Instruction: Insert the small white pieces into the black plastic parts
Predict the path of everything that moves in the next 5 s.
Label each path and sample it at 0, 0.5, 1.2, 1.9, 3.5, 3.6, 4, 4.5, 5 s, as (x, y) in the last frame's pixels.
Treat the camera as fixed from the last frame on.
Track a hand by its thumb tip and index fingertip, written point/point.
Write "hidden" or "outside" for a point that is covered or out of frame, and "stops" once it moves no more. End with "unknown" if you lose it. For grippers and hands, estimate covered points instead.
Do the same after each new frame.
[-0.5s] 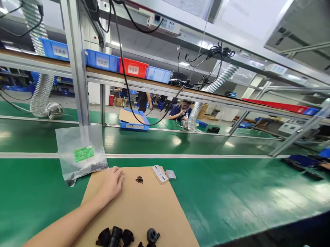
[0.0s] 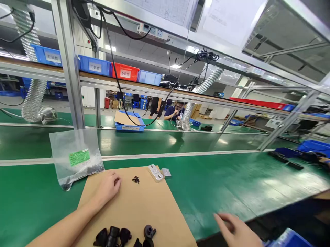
black plastic part: (149, 232) (149, 232) (149, 232) (149, 232) (149, 232) (149, 232) (149, 232) (149, 232) (141, 215)
left hand: (119, 178)/(120, 183) (122, 176)/(122, 180) (134, 183)/(130, 190) (132, 182)/(130, 189) unknown

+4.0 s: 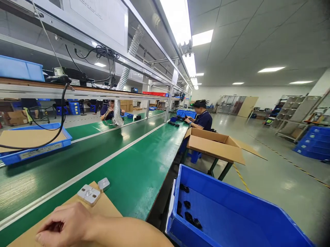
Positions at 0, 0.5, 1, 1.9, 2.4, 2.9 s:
right hand: (35, 241)/(38, 230) (38, 237)/(37, 235) (47, 228)/(44, 231) (49, 226)/(48, 231) (48, 228)/(47, 234) outside

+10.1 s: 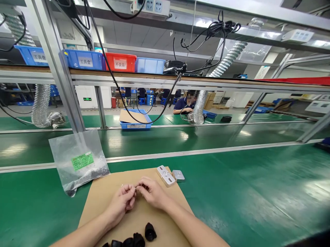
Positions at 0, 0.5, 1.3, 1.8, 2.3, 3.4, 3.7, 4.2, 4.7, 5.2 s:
black plastic part: (150, 232) (150, 232) (150, 232) (150, 232) (150, 232) (142, 202) (135, 183) stops
left hand: (135, 187)/(133, 195) (135, 186)/(133, 194) (135, 185)/(132, 194) (136, 187)/(132, 194) (137, 187)/(134, 196) (145, 203)/(146, 199) (136, 187)/(136, 177) (139, 189)/(138, 180) (139, 190)/(137, 181) (134, 186)/(134, 178)
right hand: (139, 187)/(136, 190) (138, 187)/(133, 190) (138, 191)/(132, 193) (139, 191)/(134, 194) (139, 191)/(136, 193) (143, 180)/(143, 183) (140, 188)/(139, 193) (141, 185)/(141, 192) (140, 187)/(140, 192) (140, 187)/(138, 180)

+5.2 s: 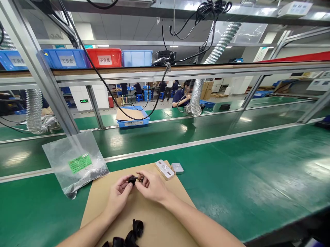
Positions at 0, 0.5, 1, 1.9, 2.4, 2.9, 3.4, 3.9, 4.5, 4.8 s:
black plastic part: (133, 180) (135, 183) (134, 184) (153, 187) (153, 191) stops
small black pin: hidden hidden hidden hidden hidden hidden (141, 179) (134, 183) stops
left hand: (132, 183)/(132, 175) (133, 186)/(135, 180) (134, 187)/(136, 181) (119, 177)/(124, 175) (126, 182)/(124, 185) (125, 181)/(128, 186) (136, 184)/(134, 191) (134, 182)/(132, 189) stops
right hand: (138, 183)/(136, 177) (138, 187)/(133, 184) (138, 188)/(137, 188) (158, 188)/(155, 190) (151, 177)/(156, 186) (150, 180)/(148, 183) (145, 178)/(143, 180) (137, 183)/(135, 186) (136, 184)/(134, 187) (136, 188)/(132, 192)

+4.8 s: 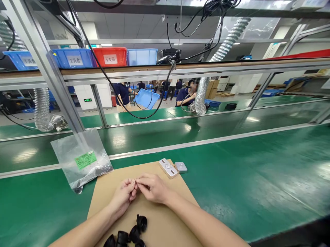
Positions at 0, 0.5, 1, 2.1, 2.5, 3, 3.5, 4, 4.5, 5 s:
black plastic part: (142, 222) (142, 222) (142, 222) (141, 220) (139, 215) (135, 181) (136, 179) (136, 179) (136, 181) (134, 178)
left hand: (138, 181)/(135, 187) (137, 179)/(135, 186) (136, 180)/(134, 188) (150, 230)/(147, 215) (143, 225)/(149, 226) (136, 178)/(138, 176) (137, 183)/(137, 174) (138, 185)/(137, 176) (138, 186)/(138, 178) (135, 182)/(135, 173)
right hand: (140, 185)/(136, 189) (140, 182)/(135, 184) (139, 185)/(138, 188) (145, 181)/(144, 182) (144, 183)/(143, 184) (142, 181)/(141, 184) (142, 180)/(142, 186) (142, 180)/(144, 188) (142, 181)/(144, 188) (141, 181)/(141, 183)

